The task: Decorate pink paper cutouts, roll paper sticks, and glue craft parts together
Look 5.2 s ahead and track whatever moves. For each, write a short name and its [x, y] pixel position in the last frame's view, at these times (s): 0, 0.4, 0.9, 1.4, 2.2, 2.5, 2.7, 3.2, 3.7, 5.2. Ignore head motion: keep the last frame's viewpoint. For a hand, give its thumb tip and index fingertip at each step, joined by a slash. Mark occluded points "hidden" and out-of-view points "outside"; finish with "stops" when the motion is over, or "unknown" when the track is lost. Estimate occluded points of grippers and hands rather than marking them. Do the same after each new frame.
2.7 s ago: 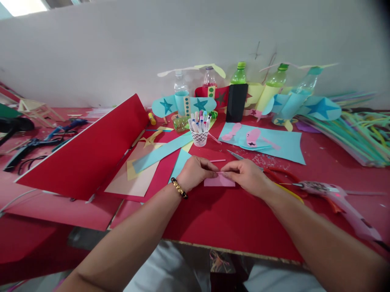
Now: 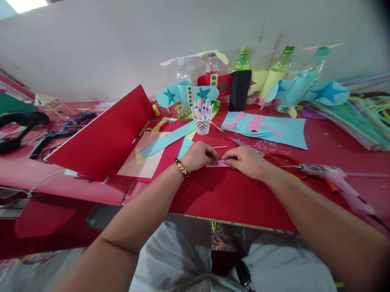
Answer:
small pink paper sheet: [219, 164] [219, 164] [222, 164] [220, 166] [220, 185] [223, 205] [223, 213] [222, 208] [222, 202] [218, 192]
left hand: [218, 163]/[220, 160] [218, 162]/[220, 161] [220, 166]/[221, 163] [217, 166]/[220, 165] [215, 190]/[220, 185] [218, 213]/[223, 207] [219, 223]/[226, 215] [222, 221]/[228, 219] [222, 218]/[225, 220] [225, 196]/[217, 194]
right hand: [226, 160]/[222, 163] [225, 161]/[221, 164] [222, 163]/[222, 165] [223, 165]/[221, 168] [229, 180]/[228, 182] [230, 197]/[227, 200] [227, 204]/[228, 205] [222, 202]/[225, 203] [224, 192]/[224, 195] [225, 188]/[221, 190]

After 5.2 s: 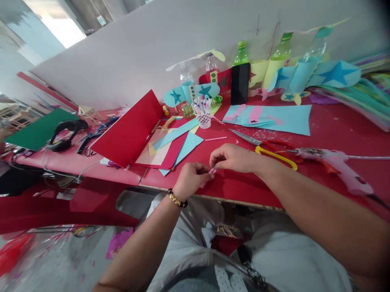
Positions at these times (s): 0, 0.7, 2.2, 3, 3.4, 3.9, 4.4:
small pink paper sheet: [211, 173] [209, 170] [209, 155] stops
left hand: [217, 176]/[212, 176] [204, 176]/[206, 173] [205, 156]/[207, 152] [205, 154]/[207, 153] [204, 153]/[206, 154] stops
right hand: [216, 169]/[213, 170] [216, 165]/[212, 166] [212, 152]/[214, 153] [212, 149]/[216, 156] [211, 148]/[216, 154] [210, 149]/[215, 158] [209, 149]/[213, 159]

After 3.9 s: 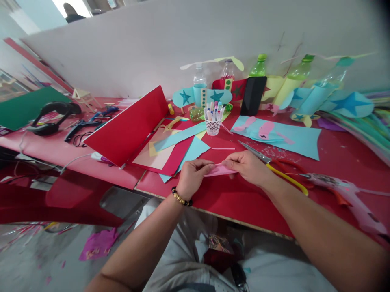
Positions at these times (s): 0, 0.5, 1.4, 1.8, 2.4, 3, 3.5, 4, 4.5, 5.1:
small pink paper sheet: [221, 170] [221, 171] [221, 170] [222, 179] [240, 269] outside outside [242, 207] [241, 207] [239, 205]
left hand: [214, 164]/[215, 166] [214, 165]/[215, 167] [208, 171]/[217, 165] [215, 175]/[220, 172] [231, 250]/[239, 252] outside [226, 263]/[243, 267] [237, 223]/[242, 213] [244, 218]/[237, 217] [234, 190]/[235, 191]
right hand: [223, 162]/[226, 172] [222, 162]/[224, 172] [221, 166]/[217, 167] [224, 174]/[221, 176] [241, 253]/[235, 257] outside [260, 289]/[247, 275] [251, 201]/[244, 200] [247, 197]/[246, 199] [245, 195]/[243, 197]

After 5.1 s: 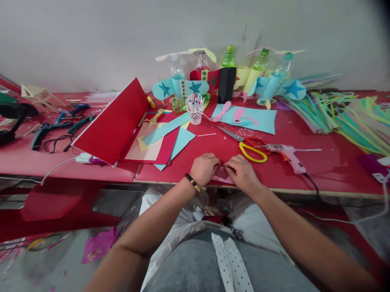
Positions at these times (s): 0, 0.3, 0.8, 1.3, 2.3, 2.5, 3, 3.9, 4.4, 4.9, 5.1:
small pink paper sheet: [222, 175] [221, 175] [221, 176] [223, 177] [221, 175] [220, 175] [221, 175] [221, 175] [221, 174] [220, 171] [218, 164]
left hand: [218, 165]/[219, 166] [216, 165]/[218, 166] [216, 166]/[216, 168] [219, 167]/[218, 168] [216, 171]/[216, 171] [216, 171]/[215, 170] [214, 171]/[215, 170] [213, 165]/[214, 167] [213, 166]/[214, 167] [216, 165]/[217, 166] [215, 157]/[216, 159]
right hand: [226, 167]/[224, 169] [225, 167]/[224, 170] [227, 169]/[226, 173] [230, 170]/[226, 173] [231, 172]/[225, 174] [230, 172]/[228, 175] [231, 173]/[230, 177] [236, 176]/[227, 174] [232, 170]/[225, 171] [227, 166]/[224, 167] [223, 157]/[222, 159]

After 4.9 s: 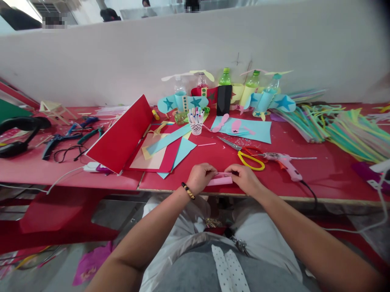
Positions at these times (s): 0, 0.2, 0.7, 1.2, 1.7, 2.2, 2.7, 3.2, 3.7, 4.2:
small pink paper sheet: [221, 178] [219, 171] [211, 149] [213, 149] [213, 151] [214, 151] [214, 144] stops
left hand: [216, 172]/[218, 174] [216, 165]/[216, 167] [213, 142]/[213, 145] [214, 143]/[213, 146] [214, 146]/[213, 147] [215, 145]/[214, 147] [210, 141]/[211, 142] stops
right hand: [227, 174]/[224, 175] [223, 165]/[223, 167] [214, 141]/[214, 142] [215, 143]/[215, 142] [215, 144]/[214, 145] [215, 144]/[215, 145] [219, 141]/[219, 140] stops

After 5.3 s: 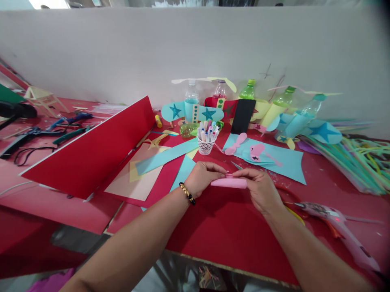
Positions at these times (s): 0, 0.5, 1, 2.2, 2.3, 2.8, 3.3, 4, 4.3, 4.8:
right hand: [236, 181]/[234, 174] [232, 179]/[229, 175] [237, 177]/[230, 173] [235, 180]/[228, 178] [234, 180]/[228, 179] [233, 179]/[229, 182] [234, 177]/[230, 179] [235, 179]/[232, 174] stops

